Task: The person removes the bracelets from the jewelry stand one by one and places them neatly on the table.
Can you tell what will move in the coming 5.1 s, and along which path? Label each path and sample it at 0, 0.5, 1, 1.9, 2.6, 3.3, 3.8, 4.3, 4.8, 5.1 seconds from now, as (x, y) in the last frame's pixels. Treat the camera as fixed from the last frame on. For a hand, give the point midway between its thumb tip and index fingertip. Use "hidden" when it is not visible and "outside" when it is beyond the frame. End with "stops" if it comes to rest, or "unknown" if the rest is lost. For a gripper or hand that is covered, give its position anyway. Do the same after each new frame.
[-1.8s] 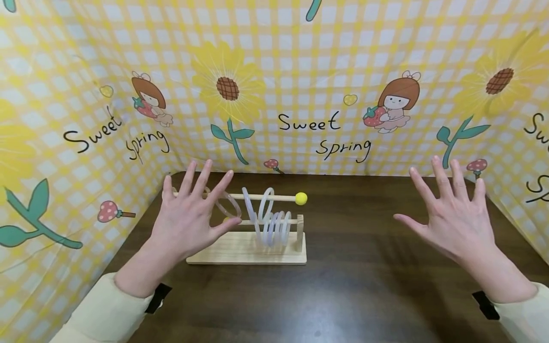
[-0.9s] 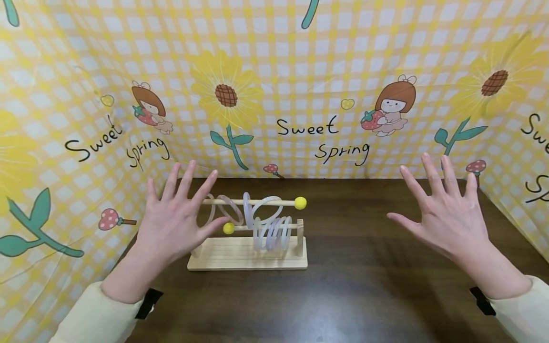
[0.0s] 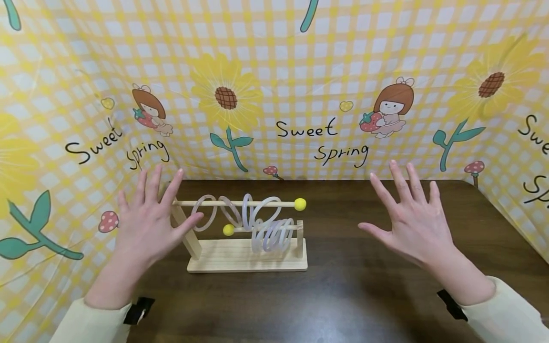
white translucent bangle: (267, 212) (267, 212) (267, 212) (267, 212) (267, 212) (268, 213) (274, 212) (288, 208) (304, 204) (320, 198)
left hand: (185, 192) (174, 190) (166, 194) (165, 200) stops
right hand: (355, 201) (334, 210) (311, 220) (271, 231) (245, 228) (254, 227) (262, 224) (277, 220) (295, 215) (313, 206)

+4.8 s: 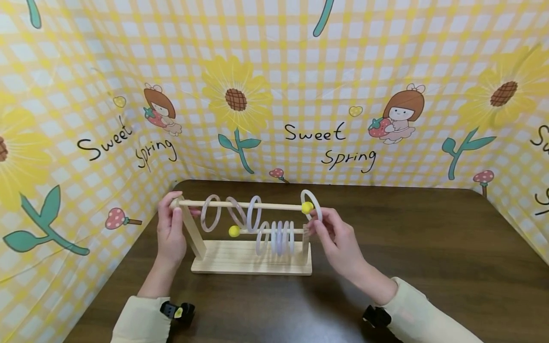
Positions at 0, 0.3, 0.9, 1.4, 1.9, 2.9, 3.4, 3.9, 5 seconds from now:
white translucent bangle: (311, 207) (327, 202) (340, 203) (336, 204) (329, 212) (332, 216) stops
right hand: (302, 218) (321, 210) (338, 200) (332, 196) (325, 202) (327, 208) (326, 210) (325, 208) (332, 209)

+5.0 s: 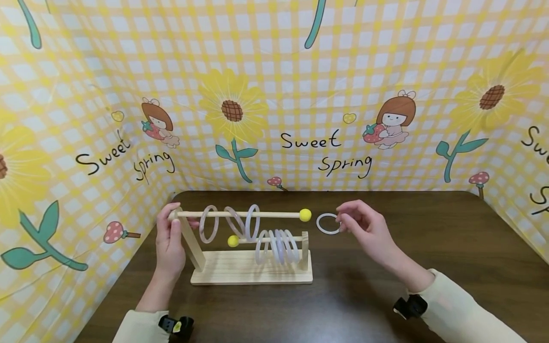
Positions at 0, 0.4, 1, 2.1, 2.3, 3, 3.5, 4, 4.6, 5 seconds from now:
lavender translucent bangle: (252, 222) (252, 222) (252, 222) (253, 224) (256, 225) (271, 225) (276, 225) (281, 224) (294, 221) (307, 215)
right hand: (329, 214) (313, 231) (274, 242) (244, 243) (249, 242) (266, 236) (271, 233) (276, 232) (287, 231) (302, 224)

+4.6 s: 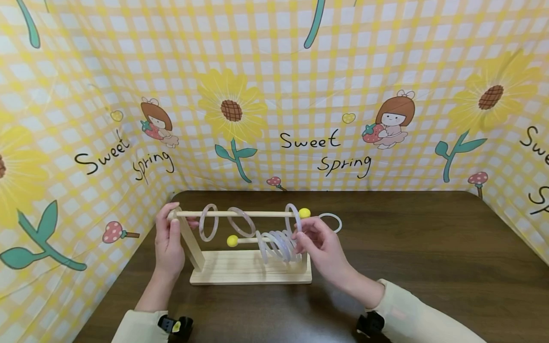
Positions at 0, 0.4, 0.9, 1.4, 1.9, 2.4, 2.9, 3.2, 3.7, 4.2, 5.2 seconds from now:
lavender translucent bangle: (293, 221) (307, 215) (327, 210) (341, 208) (339, 216) (350, 212) (355, 214) (359, 217) (361, 221) (359, 223) (355, 224)
right hand: (287, 231) (301, 224) (321, 215) (337, 212) (340, 212) (348, 207) (352, 206) (355, 208) (356, 210) (353, 213) (349, 215)

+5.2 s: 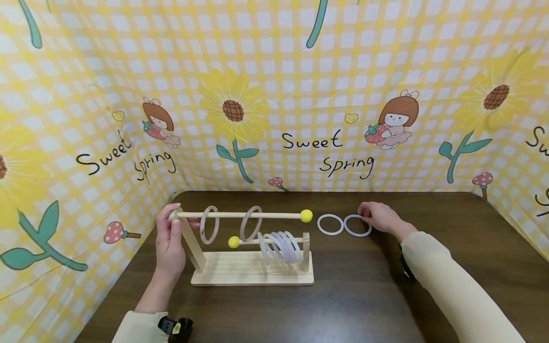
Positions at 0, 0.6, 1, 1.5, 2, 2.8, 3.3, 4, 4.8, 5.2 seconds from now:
dusty pink translucent bangle: (251, 224) (251, 224) (251, 224) (251, 224) (251, 224) (248, 224) (248, 225) (259, 226) (278, 226) (287, 226)
right hand: (351, 216) (349, 207) (335, 214) (301, 239) (256, 241) (227, 238) (230, 241) (246, 235) (266, 235) (275, 235)

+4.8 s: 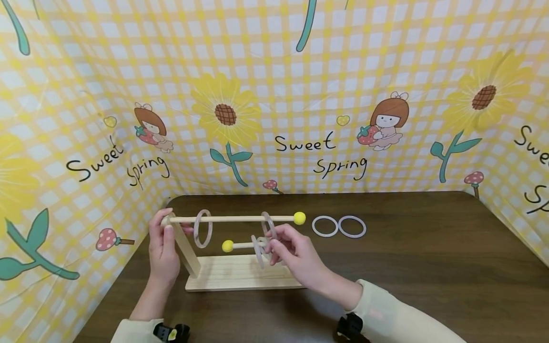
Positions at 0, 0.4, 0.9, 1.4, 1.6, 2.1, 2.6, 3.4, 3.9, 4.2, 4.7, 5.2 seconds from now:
dusty pink translucent bangle: (269, 229) (279, 228) (289, 227) (301, 222) (308, 220) (329, 213) (351, 209) (373, 209) (385, 209) (390, 214) (390, 222) (386, 228)
right hand: (259, 238) (268, 238) (279, 237) (292, 233) (298, 230) (321, 221) (351, 208) (370, 200) (380, 200) (384, 203) (382, 211) (377, 218)

